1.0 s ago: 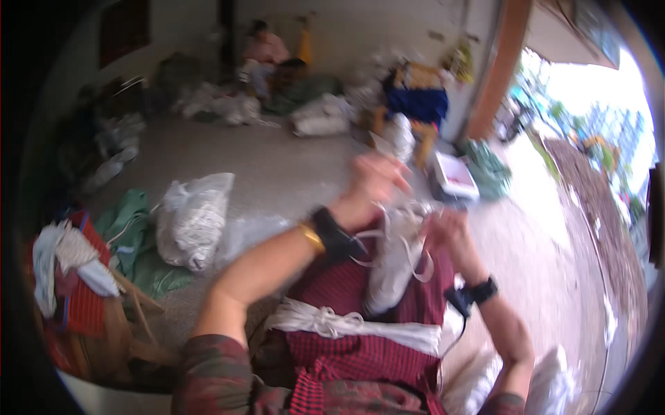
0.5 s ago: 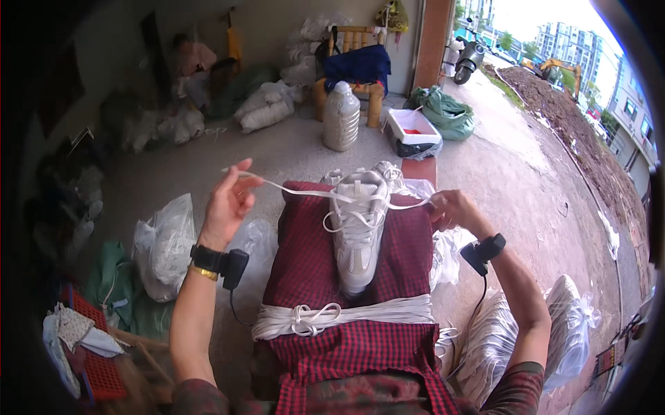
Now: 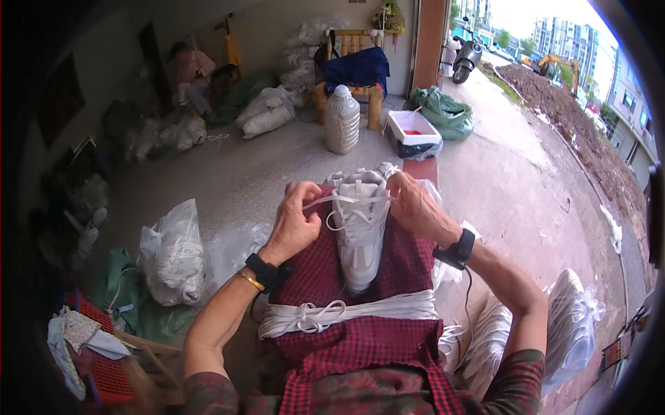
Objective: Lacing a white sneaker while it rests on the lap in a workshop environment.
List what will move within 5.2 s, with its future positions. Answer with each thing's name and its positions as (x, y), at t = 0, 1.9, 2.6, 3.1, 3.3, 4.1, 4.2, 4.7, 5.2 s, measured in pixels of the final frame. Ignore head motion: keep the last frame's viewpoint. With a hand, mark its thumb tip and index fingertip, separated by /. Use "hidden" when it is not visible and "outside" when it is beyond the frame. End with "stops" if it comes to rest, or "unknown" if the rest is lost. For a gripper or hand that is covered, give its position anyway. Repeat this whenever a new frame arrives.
white shoelace: (354, 206) (358, 211) (369, 218) (377, 222) (376, 215) (341, 208) (343, 207) (352, 220) (344, 226)
left hand: (310, 212)/(315, 190) (243, 196)/(244, 192) (360, 201)/(363, 197) (369, 202)/(372, 200) (370, 199)/(369, 196) (295, 196)/(298, 187) (305, 193)/(306, 184) (322, 206)/(322, 204) (326, 207)/(324, 206)
right hand: (400, 202)/(392, 187) (458, 189)/(452, 181) (385, 206)/(391, 201) (390, 202)/(384, 191) (386, 199)/(382, 188) (397, 195)/(387, 182) (378, 190)/(365, 178) (362, 169)/(360, 153) (349, 200)/(335, 184)

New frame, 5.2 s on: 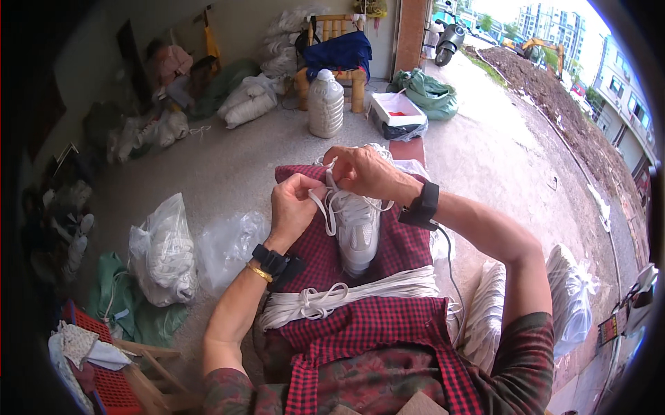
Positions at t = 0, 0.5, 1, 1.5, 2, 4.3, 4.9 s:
white shoelace: (341, 206) (342, 206) (331, 209) (355, 195) (357, 198) (357, 198) (358, 205)
left hand: (322, 188)/(319, 188) (321, 190)/(317, 193) (317, 190)/(314, 188) (315, 194)/(315, 181) (329, 310)/(341, 248) (141, 270)/(185, 178) (329, 195)/(326, 191)
right hand: (344, 180)/(330, 164) (339, 181)/(327, 165) (331, 183)/(326, 172) (421, 211)/(416, 191) (572, 358)/(458, 316) (451, 214)/(441, 189) (354, 174)/(355, 165)

